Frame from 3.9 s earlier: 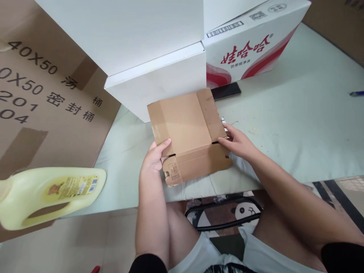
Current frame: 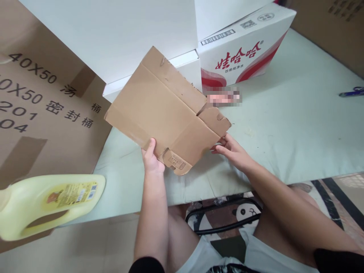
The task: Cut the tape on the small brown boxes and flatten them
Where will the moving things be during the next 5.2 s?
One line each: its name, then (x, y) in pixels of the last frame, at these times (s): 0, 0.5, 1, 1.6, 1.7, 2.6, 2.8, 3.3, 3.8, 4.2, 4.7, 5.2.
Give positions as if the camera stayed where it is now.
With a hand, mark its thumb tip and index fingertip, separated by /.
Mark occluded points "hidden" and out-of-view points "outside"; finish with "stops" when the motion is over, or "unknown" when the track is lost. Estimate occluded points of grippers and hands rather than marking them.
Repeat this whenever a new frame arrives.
small brown cardboard box: (167, 112) (178, 108) (202, 144) (199, 150) (199, 149) (203, 111) (253, 66) (348, 65) (347, 29) (331, 42) (315, 56) (304, 66)
left hand: (155, 136)/(151, 131) (164, 146)/(162, 133) (140, 140)/(144, 138) (169, 148)/(164, 140) (168, 147)/(161, 140) (139, 142)/(140, 143) (141, 144)/(141, 148) (152, 142)/(152, 140) (152, 154)/(151, 146) (152, 154)/(153, 147) stops
right hand: (214, 145)/(211, 137) (227, 134)/(228, 122) (239, 127)/(237, 123) (229, 131)/(225, 136) (230, 131)/(227, 134) (235, 140)/(231, 133) (253, 127)/(250, 122) (315, 113)/(321, 112) (328, 73)/(326, 73) unknown

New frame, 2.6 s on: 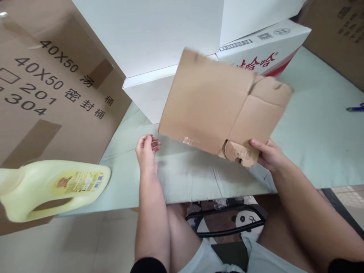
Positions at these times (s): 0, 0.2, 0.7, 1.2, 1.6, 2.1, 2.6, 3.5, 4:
small brown cardboard box: (223, 108) (282, 69) outside (361, 47) (346, 58) (330, 68) (316, 78) (303, 79) (303, 79)
left hand: (153, 135)/(152, 137) (154, 137)/(154, 142) (164, 137)/(164, 135) (164, 148)/(164, 141) (164, 148)/(165, 141) (164, 149)/(166, 141) (165, 148)/(167, 141) (161, 149)/(163, 142) (159, 150)/(161, 143)
right hand: (249, 140)/(243, 134) (268, 128)/(264, 125) (327, 122)/(333, 122) (339, 86)/(337, 86) unknown

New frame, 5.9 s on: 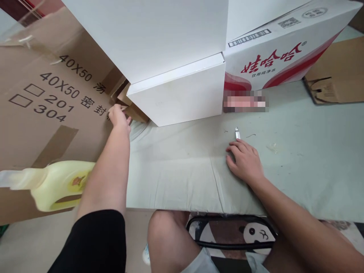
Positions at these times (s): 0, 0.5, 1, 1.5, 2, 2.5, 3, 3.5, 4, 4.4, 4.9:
small brown cardboard box: (131, 105) (118, 141) (185, 149) (217, 156) (215, 151) (214, 156) (216, 161) (214, 157) (209, 148) (223, 130) (221, 154)
left hand: (125, 98)/(131, 100) (107, 170)/(96, 176) (143, 169)/(131, 169) (172, 150)/(172, 141) (178, 156)/(176, 136) (189, 171)/(179, 137) (179, 169)/(186, 145) (189, 163)/(180, 137) (195, 168)/(183, 146) (197, 147)/(206, 155) (211, 163)/(214, 147)
right hand: (229, 155)/(227, 152) (229, 156)/(227, 152) (239, 145)/(236, 139) (271, 144)/(258, 127) (266, 143)/(262, 131) (278, 178)/(236, 153) (244, 183)/(239, 177) (236, 156)/(245, 133) (259, 149)/(256, 131) (249, 163)/(242, 136) (250, 161)/(227, 153)

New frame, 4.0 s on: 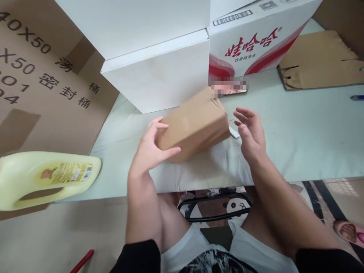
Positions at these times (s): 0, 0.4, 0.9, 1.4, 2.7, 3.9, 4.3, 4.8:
small brown cardboard box: (193, 127) (205, 110) (204, 131) (206, 131) (214, 138) (212, 135) (182, 128) (195, 117)
white utility knife: (234, 133) (231, 130) (229, 128) (227, 126) (245, 138) (293, 125) (238, 129) (238, 118)
left hand: (180, 148)/(168, 129) (182, 130)/(192, 138) (195, 142)/(198, 128) (201, 146)/(206, 134) (220, 158)/(224, 139) (210, 153)/(213, 136) (137, 130)/(150, 129) (162, 135)/(160, 132)
right hand: (238, 126)/(236, 111) (229, 138)/(223, 115) (230, 136)/(210, 132) (228, 131)/(225, 122) (228, 131)/(231, 133) (276, 110)/(270, 115) (237, 137)/(227, 132) (224, 140)/(218, 122)

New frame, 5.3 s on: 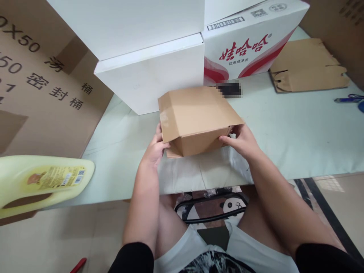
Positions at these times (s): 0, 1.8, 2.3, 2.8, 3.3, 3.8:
small brown cardboard box: (198, 121) hidden (192, 152) (187, 132) (194, 108) outside

